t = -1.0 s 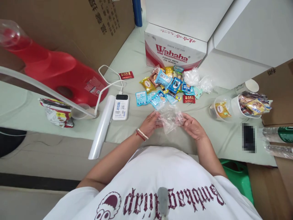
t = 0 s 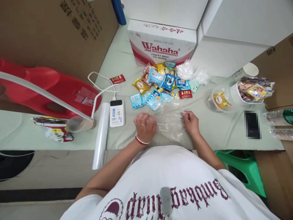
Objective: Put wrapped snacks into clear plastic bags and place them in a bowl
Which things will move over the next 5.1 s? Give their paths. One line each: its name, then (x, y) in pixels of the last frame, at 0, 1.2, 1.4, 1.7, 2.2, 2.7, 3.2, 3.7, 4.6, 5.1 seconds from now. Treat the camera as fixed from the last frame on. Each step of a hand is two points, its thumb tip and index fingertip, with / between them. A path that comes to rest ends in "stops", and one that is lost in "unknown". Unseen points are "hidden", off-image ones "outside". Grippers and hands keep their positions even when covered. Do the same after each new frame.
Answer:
clear plastic bag: (170, 124) (159, 127) (159, 127) (159, 127) (164, 121) (162, 119) (162, 119) (164, 116) (158, 117) (170, 119)
light blue snack packet: (156, 78) (158, 106) (161, 121) (164, 119) (164, 119) (164, 119) (164, 119) (164, 119) (161, 117) (169, 119)
left hand: (155, 120)/(154, 117) (156, 131)/(149, 116) (154, 131)/(149, 118) (150, 146)/(153, 130) (154, 131)/(153, 121) (146, 121)/(147, 121) (148, 120)/(150, 122) (150, 111)/(146, 107) (151, 110)/(150, 114) (167, 117)/(168, 113)
right hand: (182, 113)/(183, 115) (165, 110)/(159, 96) (166, 129)/(163, 117) (178, 140)/(174, 135) (178, 115)/(181, 120) (179, 118)/(180, 122) (179, 117)/(181, 121) (178, 107)/(178, 107) (165, 126)/(160, 125) (179, 119)/(182, 114)

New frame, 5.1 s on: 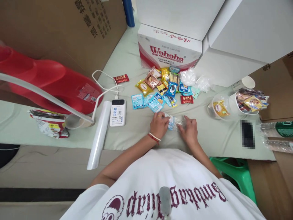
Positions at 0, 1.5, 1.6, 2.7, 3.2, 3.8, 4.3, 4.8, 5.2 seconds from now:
clear plastic bag: (173, 123) (199, 114) (200, 115) (192, 115) (234, 102) (228, 104) stops
light blue snack packet: (171, 123) (200, 114) (200, 115) (190, 116) (233, 102) (228, 104) stops
clear plastic bag: (203, 83) (203, 83) (203, 83) (203, 83) (203, 83) (203, 83) (200, 84) (185, 109) (182, 123)
left hand: (168, 121)/(169, 117) (178, 123)/(185, 121) (186, 121)/(192, 119) (186, 115)/(185, 115) (155, 130)/(157, 131) (152, 137)/(156, 136) (148, 140)/(152, 139) (153, 138)/(154, 133) (174, 121)/(173, 122)
right hand: (180, 124)/(182, 118) (199, 118)/(198, 116) (203, 117)/(202, 114) (184, 123)/(187, 113) (237, 106)/(248, 100) (233, 102)/(233, 105) (199, 89)/(202, 84) (194, 109)/(197, 113) (194, 119)/(195, 122)

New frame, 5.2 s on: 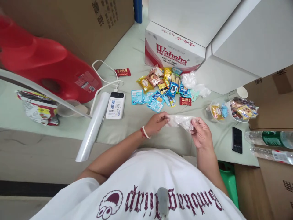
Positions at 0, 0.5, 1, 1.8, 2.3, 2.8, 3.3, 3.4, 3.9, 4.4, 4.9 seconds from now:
clear plastic bag: (180, 122) (174, 118) (168, 123) (163, 115) (159, 120) (165, 114) (160, 121) (159, 119) (166, 120) (165, 121) (163, 128)
left hand: (173, 120)/(171, 121) (155, 116)/(149, 106) (150, 120)/(149, 115) (155, 119)/(155, 120) (151, 115)/(150, 115) (169, 127)/(165, 123) (145, 110)/(141, 112) (139, 110)/(135, 113) (137, 125)/(140, 123) (160, 112)/(171, 107) (143, 146)/(146, 141)
right hand: (192, 120)/(193, 123) (181, 114)/(182, 117) (185, 118)/(187, 119) (187, 116)/(186, 117) (166, 118)/(167, 121) (167, 118)/(166, 123) (177, 122)/(175, 126) (179, 125)/(178, 130) (174, 121)/(174, 118) (168, 123)/(164, 123) (176, 115)/(176, 116)

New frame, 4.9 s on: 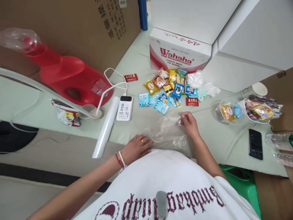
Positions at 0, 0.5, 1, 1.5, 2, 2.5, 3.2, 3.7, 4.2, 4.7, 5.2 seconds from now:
clear plastic bag: (168, 130) (172, 130) (171, 124) (171, 122) (173, 124) (168, 126) stops
dark blue snack packet: (178, 90) (178, 90) (178, 90) (178, 90) (178, 90) (178, 89) (172, 92) (174, 86) (169, 83) (187, 134) (189, 132)
yellow and black snack packet: (168, 89) (168, 89) (168, 89) (168, 89) (168, 89) (168, 89) (168, 89) (169, 87) (166, 84) (183, 132) (183, 129)
left hand: (149, 147)/(152, 142) (169, 124)/(164, 123) (155, 118)/(155, 112) (150, 121)/(155, 117) (154, 119)/(152, 123) (158, 137)/(159, 119) (157, 140)/(160, 120) (158, 140)/(160, 120) (157, 140)/(160, 120) (150, 139)/(157, 119) (149, 142)/(160, 140)
right hand: (182, 116)/(182, 117) (183, 116)/(182, 117) (188, 109)/(187, 109) (187, 141)/(181, 138) (162, 139)/(157, 134) (176, 95)/(183, 95) (173, 98)/(174, 94) (177, 91)/(177, 85) (169, 88)/(169, 79) (186, 139)/(185, 130) (189, 140)/(187, 131)

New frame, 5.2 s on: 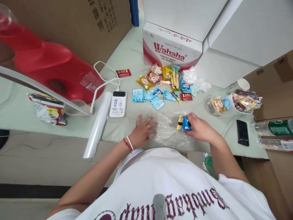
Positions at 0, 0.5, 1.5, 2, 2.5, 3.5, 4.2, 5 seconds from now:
clear plastic bag: (168, 130) (168, 130) (166, 128) (166, 122) (164, 120) (170, 124) (174, 124) (208, 107)
dark blue snack packet: (186, 124) (167, 126) (169, 123) (169, 123) (171, 120) (171, 122) (171, 121) hidden
yellow and black snack packet: (180, 122) (163, 126) (170, 129) (170, 129) (173, 126) hidden hidden hidden
left hand: (146, 138)/(157, 135) (150, 134)/(150, 138) (150, 134)/(151, 137) (144, 117)/(141, 116) (165, 127)/(171, 124) (164, 122)/(164, 123) (172, 126)/(173, 127) (165, 132)/(168, 126)
right hand: (186, 132)/(183, 124) (169, 131)/(164, 121) (184, 145)/(180, 143) (182, 112)/(180, 111) (169, 112)/(168, 113) (174, 131)/(165, 128) (180, 124)/(178, 124) unknown

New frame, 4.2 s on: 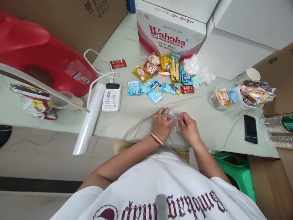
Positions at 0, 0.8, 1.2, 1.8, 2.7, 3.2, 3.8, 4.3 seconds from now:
clear plastic bag: (172, 119) (209, 100) (223, 94) stops
dark blue snack packet: (169, 116) hidden hidden hidden (226, 99) stops
clear plastic bag: (206, 76) (206, 76) (206, 76) (199, 76) (163, 115) (161, 115) (160, 113) (158, 113)
left hand: (171, 121)/(172, 122) (162, 127)/(165, 120) (143, 127)/(143, 123) (143, 126)/(145, 126) (147, 113)/(144, 113) (159, 114)/(159, 116) (148, 108)/(147, 113) (136, 102)/(134, 107)

